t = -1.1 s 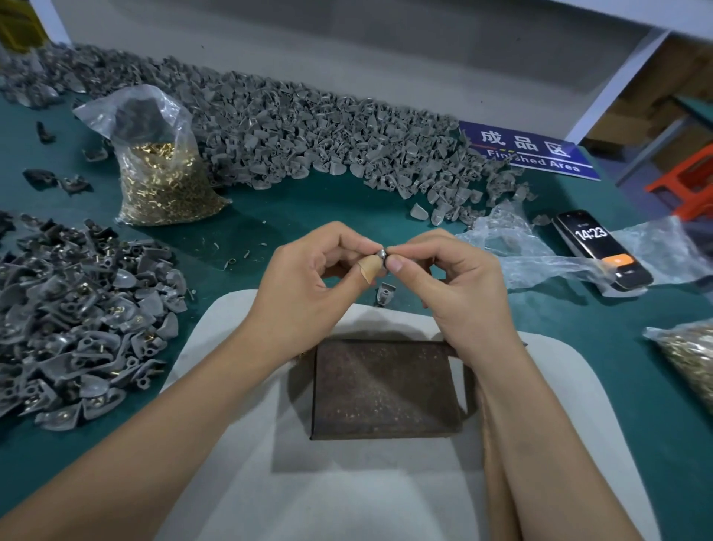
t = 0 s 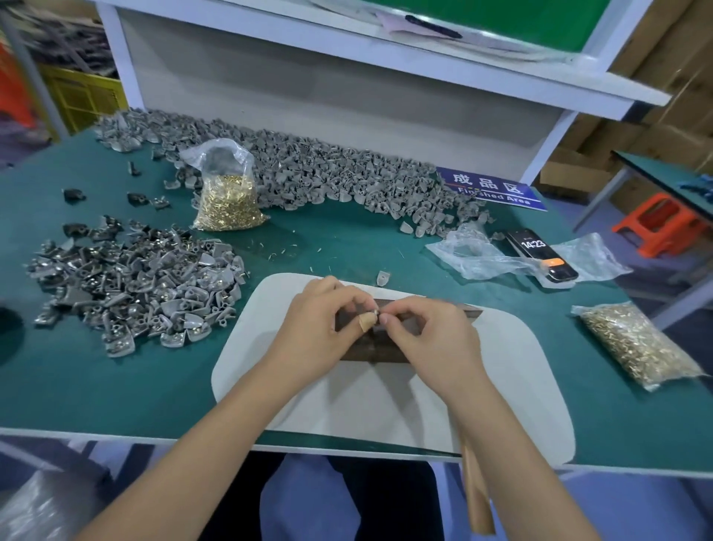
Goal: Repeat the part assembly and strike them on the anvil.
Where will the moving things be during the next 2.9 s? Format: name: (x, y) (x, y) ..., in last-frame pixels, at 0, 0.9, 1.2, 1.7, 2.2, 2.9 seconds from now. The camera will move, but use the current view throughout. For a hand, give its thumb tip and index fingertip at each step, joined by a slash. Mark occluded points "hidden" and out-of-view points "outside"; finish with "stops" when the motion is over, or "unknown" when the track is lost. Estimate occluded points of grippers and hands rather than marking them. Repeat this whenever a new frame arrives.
wooden-handled hammer: (460, 424) (460, 424) (481, 397) (486, 370) (477, 375) (479, 374)
right hand: (382, 317)/(379, 317) (385, 315)/(379, 324) (453, 349)/(464, 367) (440, 323)/(424, 321) (428, 325)/(418, 320) (429, 322)/(419, 318)

